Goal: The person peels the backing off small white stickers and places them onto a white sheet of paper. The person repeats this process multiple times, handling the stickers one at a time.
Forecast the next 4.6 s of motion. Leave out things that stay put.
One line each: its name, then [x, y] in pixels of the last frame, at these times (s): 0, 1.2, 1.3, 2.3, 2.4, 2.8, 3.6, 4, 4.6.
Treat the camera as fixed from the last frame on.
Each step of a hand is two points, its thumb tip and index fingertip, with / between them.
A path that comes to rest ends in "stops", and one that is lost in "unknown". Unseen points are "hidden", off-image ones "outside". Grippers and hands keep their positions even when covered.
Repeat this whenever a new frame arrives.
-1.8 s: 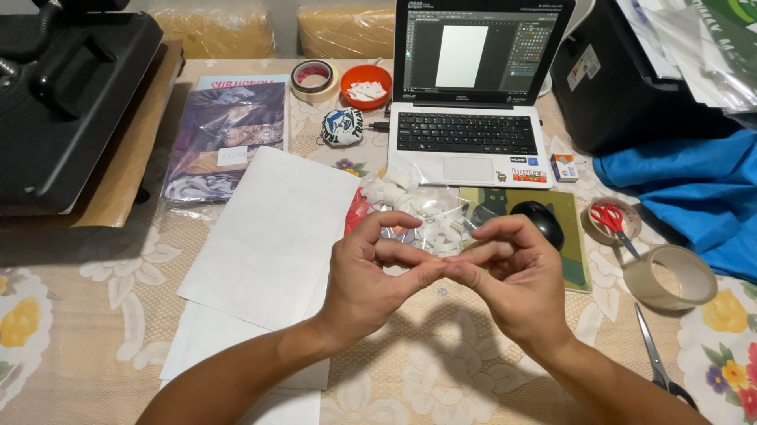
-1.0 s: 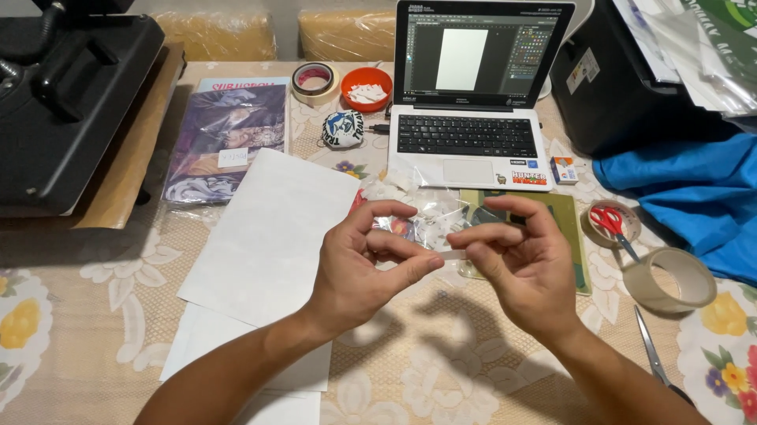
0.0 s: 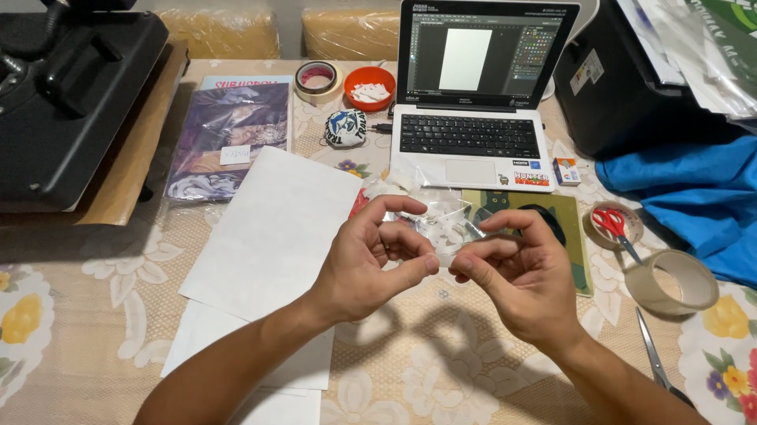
white sheet of paper: [276, 237] [276, 237] [276, 237] [276, 237] [276, 237] [276, 237] [271, 250] [264, 235] [319, 214]
left hand: [436, 263]/[425, 215] [427, 252]/[419, 224] [422, 256]/[419, 222] [350, 87]/[358, 87] [351, 89]/[360, 92] [336, 72]/[337, 70] [259, 216]/[222, 199] [238, 196]/[247, 165] [268, 174]/[264, 151]
right hand: [462, 261]/[483, 232] [456, 264]/[463, 217] [456, 258]/[470, 216] [381, 328]/[388, 329] [382, 329]/[390, 329] [384, 327]/[390, 328] [387, 322]/[388, 320] [396, 299]/[390, 290] [412, 296]/[411, 271]

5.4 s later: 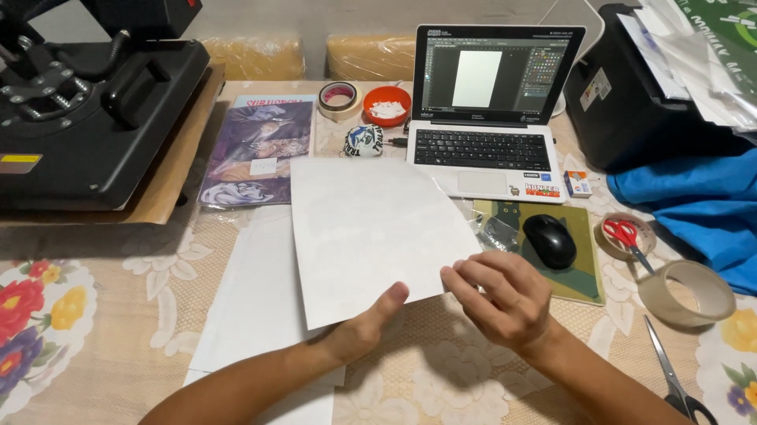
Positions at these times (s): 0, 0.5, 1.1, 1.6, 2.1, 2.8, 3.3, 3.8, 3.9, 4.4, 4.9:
white sheet of paper: [374, 234] [328, 221] [330, 228] [328, 238] [331, 240] [327, 234] [346, 234] [363, 242] stops
small white sticker backing strip: hidden hidden hidden hidden hidden hidden hidden [427, 297] [428, 297] [425, 293] [461, 284]
left hand: [400, 287]/[430, 273] [412, 298]/[410, 261] [409, 297]/[420, 285] [344, 264]/[383, 262] [407, 297]/[412, 282] [410, 299]/[412, 281] [404, 286]/[401, 275] [395, 279]/[397, 289] [395, 279]/[398, 289] [388, 272]/[404, 291] [385, 275]/[396, 295]
right hand: [450, 278]/[445, 270] [435, 283]/[438, 270] [434, 276]/[440, 279] [432, 275]/[432, 275] [436, 279]/[436, 278] [428, 278]/[430, 270] [431, 286]/[436, 285] [430, 300]/[434, 295] [430, 300]/[433, 297] [429, 301]/[431, 297] [437, 297]/[431, 287]

